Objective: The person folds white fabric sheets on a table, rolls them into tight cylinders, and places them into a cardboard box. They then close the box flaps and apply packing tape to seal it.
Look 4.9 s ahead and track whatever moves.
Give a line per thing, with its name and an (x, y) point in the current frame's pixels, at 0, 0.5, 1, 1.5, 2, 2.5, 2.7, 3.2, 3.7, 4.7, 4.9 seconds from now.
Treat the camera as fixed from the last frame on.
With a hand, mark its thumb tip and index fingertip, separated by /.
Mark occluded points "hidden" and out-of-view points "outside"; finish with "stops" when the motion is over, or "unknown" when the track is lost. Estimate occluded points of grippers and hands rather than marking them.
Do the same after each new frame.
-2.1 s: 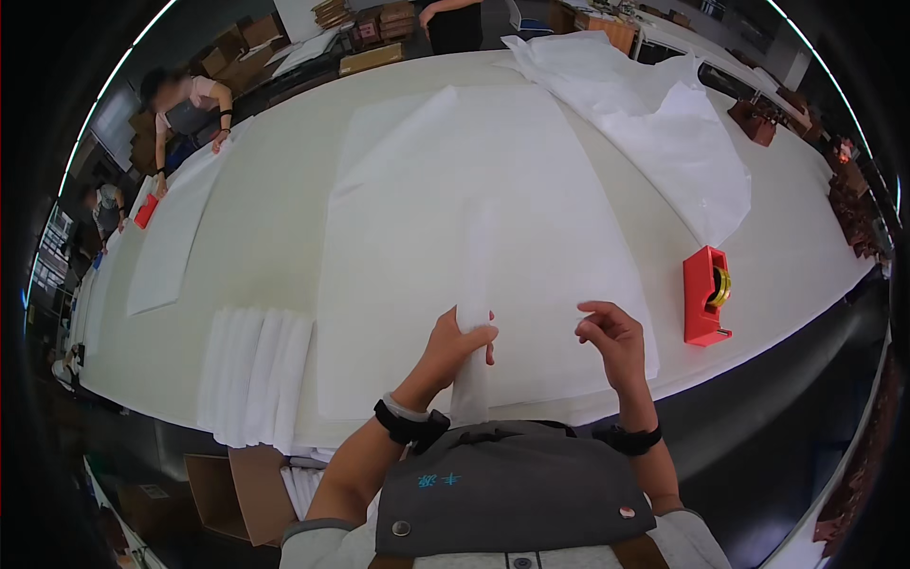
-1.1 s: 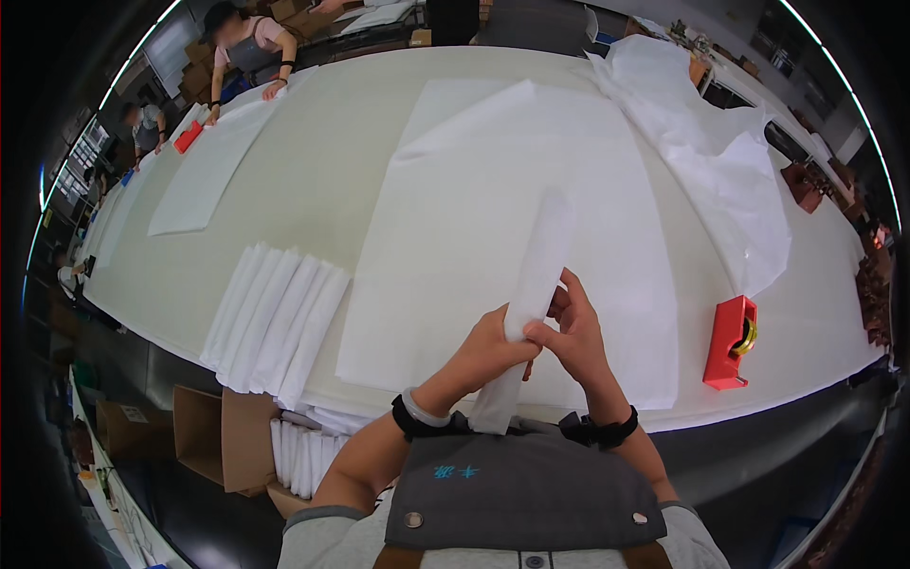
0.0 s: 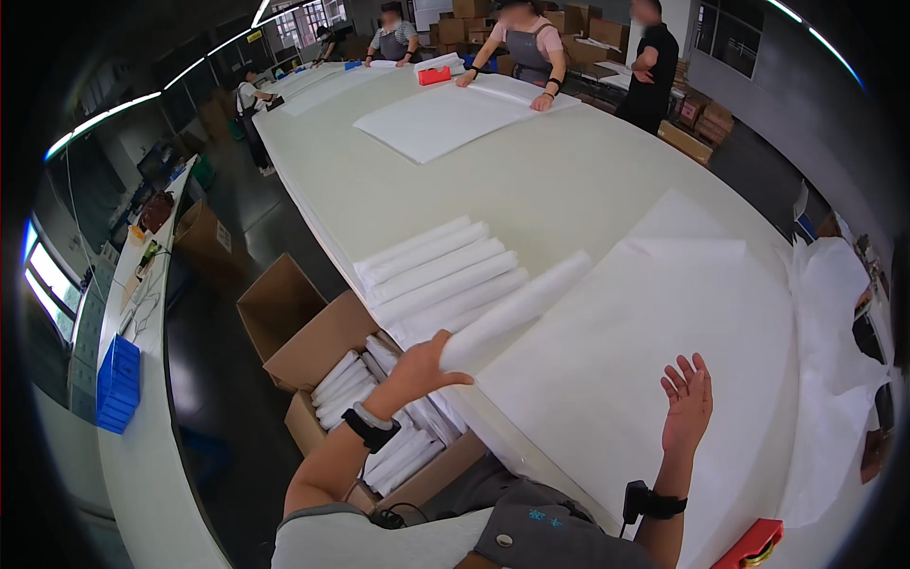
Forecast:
rolled white fabric cylinder: (512, 313) (428, 257) (418, 253) (424, 264) stops
large white fabric sheet: (654, 370) (654, 370) (654, 370) (654, 370) (654, 370) (675, 361) (674, 355) (692, 333) (711, 289) (691, 327) (691, 313)
left hand: (474, 380)/(451, 342) (390, 279)/(376, 263) (363, 272)/(344, 266) (604, 500)/(630, 478) (610, 485)/(621, 478) (530, 375)/(561, 361) (542, 365)/(577, 357) (581, 318)/(594, 314) (625, 207)/(639, 202) (578, 297)/(604, 284) (605, 282)/(623, 279)
right hand: (700, 372)/(695, 354) (675, 427)/(665, 425) (634, 473)/(643, 453) (642, 465)/(643, 456) (634, 477)/(651, 455) (707, 522)/(718, 504) (700, 509)/(703, 496) (737, 456)/(738, 442) (798, 366)/(808, 338) (732, 444)/(743, 425) (750, 418)/(757, 402)

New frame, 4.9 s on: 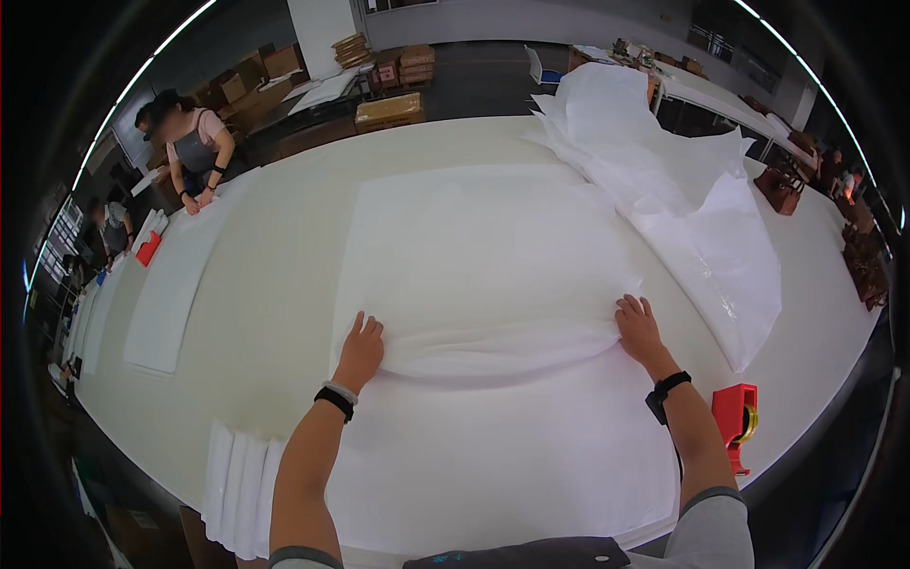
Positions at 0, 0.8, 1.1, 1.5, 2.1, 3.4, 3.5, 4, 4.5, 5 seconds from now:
large white fabric sheet: (486, 277) (492, 233) (496, 267) (496, 269) (492, 335) (493, 360) (499, 359) (501, 365) (504, 383) (515, 401)
left hand: (370, 346)/(383, 329) (358, 304)/(372, 275) (376, 386)/(383, 364) (381, 386)/(386, 369) (382, 512)/(383, 489) (419, 516)/(413, 485) (416, 516)/(412, 484) (415, 457)/(404, 445) (401, 496)/(395, 479) (414, 505)/(417, 483)
right hand: (625, 326)/(618, 309) (642, 294)/(630, 277) (647, 374)/(638, 346) (650, 374)/(642, 358) (661, 474)/(657, 454) (637, 508)/(639, 474) (643, 498)/(646, 466) (629, 477)/(634, 444) (624, 489)/(633, 470) (618, 502)/(624, 475)

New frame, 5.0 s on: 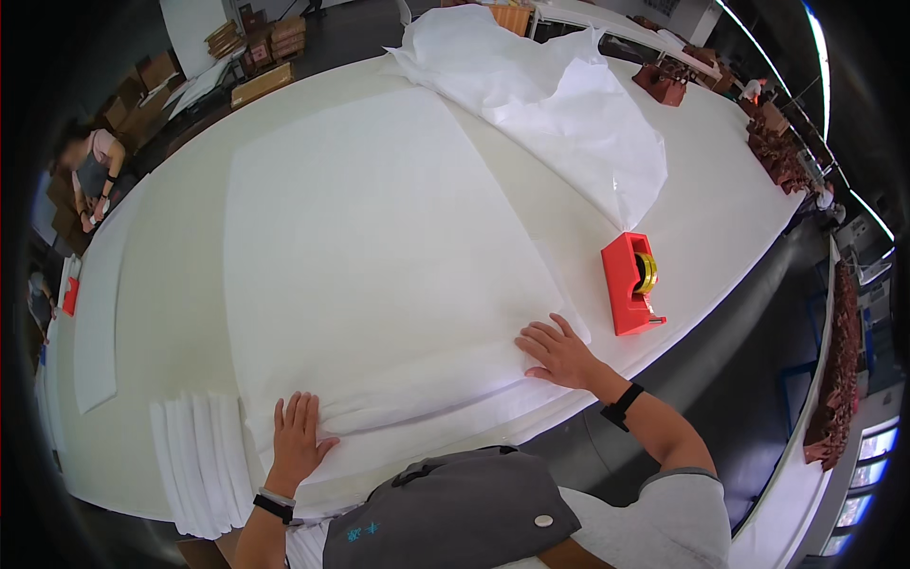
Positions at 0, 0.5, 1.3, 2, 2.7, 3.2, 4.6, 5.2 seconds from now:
large white fabric sheet: (398, 306) (392, 313) (390, 323) (383, 344) (364, 347) (393, 360) (411, 367) (396, 380)
left hand: (328, 430)/(319, 402) (327, 415)/(303, 410) (324, 391)/(308, 389) (395, 428)/(371, 393) (364, 431)/(336, 404) (323, 428)/(302, 413) (387, 428)/(384, 395) (308, 444)/(310, 439)
right hand: (526, 373)/(520, 343) (525, 346)/(553, 346) (525, 327)/(535, 320) (455, 401)/(439, 371) (392, 416)/(372, 392) (545, 353)/(536, 322) (543, 329)/(554, 316) (381, 411)/(375, 389)

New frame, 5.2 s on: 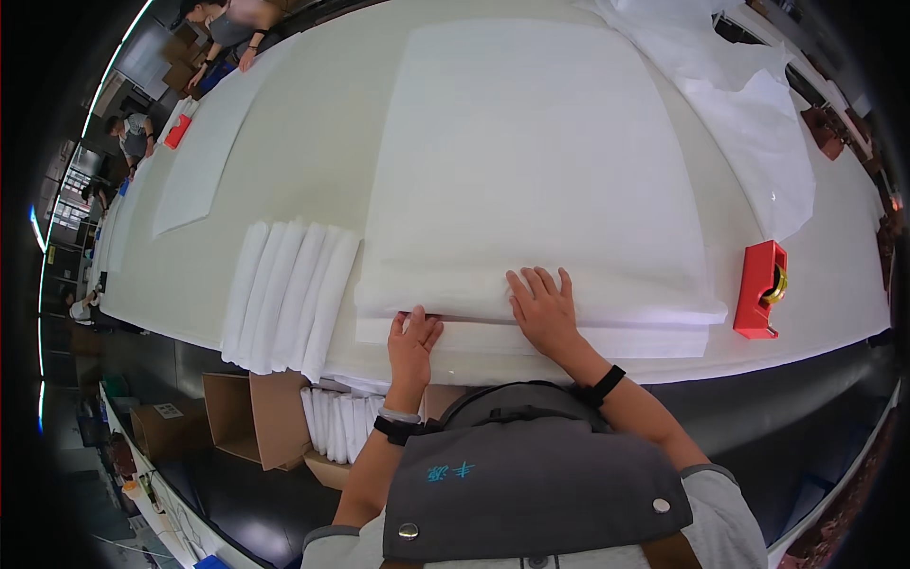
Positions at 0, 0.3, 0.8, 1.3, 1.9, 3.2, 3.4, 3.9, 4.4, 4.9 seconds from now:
large white fabric sheet: (537, 277) (534, 271) (532, 280) (591, 278) (583, 273) (529, 311) (537, 315) (536, 314) (532, 315) (532, 320)
left hand: (419, 309)/(419, 307) (391, 276)/(404, 276) (383, 296)/(383, 287) (550, 317)/(567, 283) (592, 306)/(624, 298) (506, 364)/(535, 338) (518, 372)/(542, 342) (478, 365)/(502, 334) (471, 355)/(494, 328) (523, 381)/(557, 355)
right hand: (510, 301)/(514, 278) (495, 298)/(508, 279) (477, 314)/(478, 291) (516, 367)/(508, 348) (667, 283)/(664, 284) (547, 373)/(541, 335) (554, 375)/(550, 339) (551, 362)/(544, 332) (586, 359)/(556, 335) (573, 372)/(557, 337)

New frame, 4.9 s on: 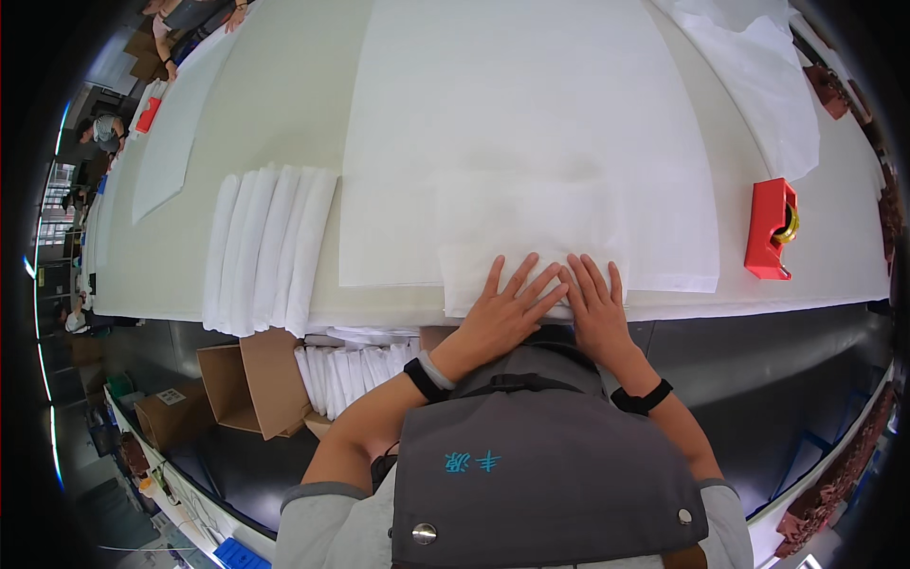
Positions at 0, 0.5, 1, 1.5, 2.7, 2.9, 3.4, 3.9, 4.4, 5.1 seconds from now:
large white fabric sheet: (533, 249) (534, 241) (539, 256) (541, 247) (578, 243) (587, 241) (588, 242) (585, 246) (573, 250) (589, 244)
left hand: (526, 317)/(562, 287) (522, 307)/(555, 282) (538, 315)/(554, 278) (542, 318)/(534, 266) (552, 318)/(556, 267) (550, 320)/(565, 279) (546, 313)/(570, 272) (553, 315)/(575, 265) (544, 312)/(574, 271) (544, 300)/(568, 272)
right hand: (580, 307)/(562, 268) (572, 308)/(560, 269) (572, 308)/(561, 276) (546, 325)/(553, 268) (673, 265)/(683, 253) (697, 260)/(706, 257) (692, 262)/(716, 254) (650, 297)/(657, 271) stops

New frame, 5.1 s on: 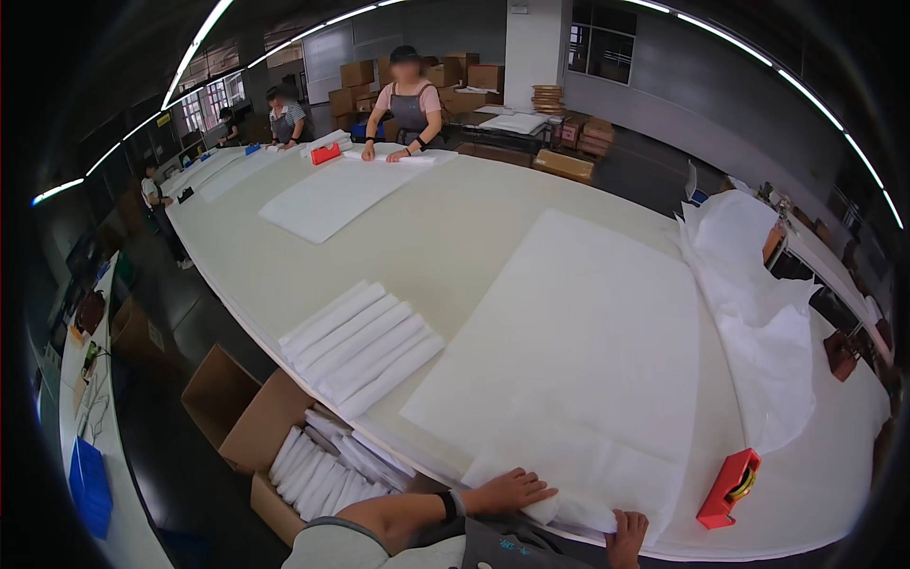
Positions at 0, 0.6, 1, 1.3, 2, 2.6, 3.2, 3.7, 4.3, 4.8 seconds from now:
large white fabric sheet: (580, 477) (580, 466) (510, 454) (500, 442) (557, 461) (569, 465) (571, 476) (586, 474) (574, 465) (551, 455)
left hand: (530, 501)/(558, 488) (516, 508)/(536, 476) (516, 516)/(531, 486) (510, 502)/(533, 478) (534, 497)/(546, 473) (543, 513)/(555, 469) (549, 516)/(578, 483) (559, 519)/(587, 496) (556, 508)/(587, 506) (557, 448)/(567, 442)
right hand: (607, 533)/(619, 510) (683, 395)/(689, 381) (742, 345)/(739, 320) (759, 378)/(759, 375) (597, 482)/(594, 462) (580, 509)/(588, 480) (574, 511)/(584, 481) (646, 531)/(654, 530) (618, 495)/(633, 487) (556, 499)/(561, 473)

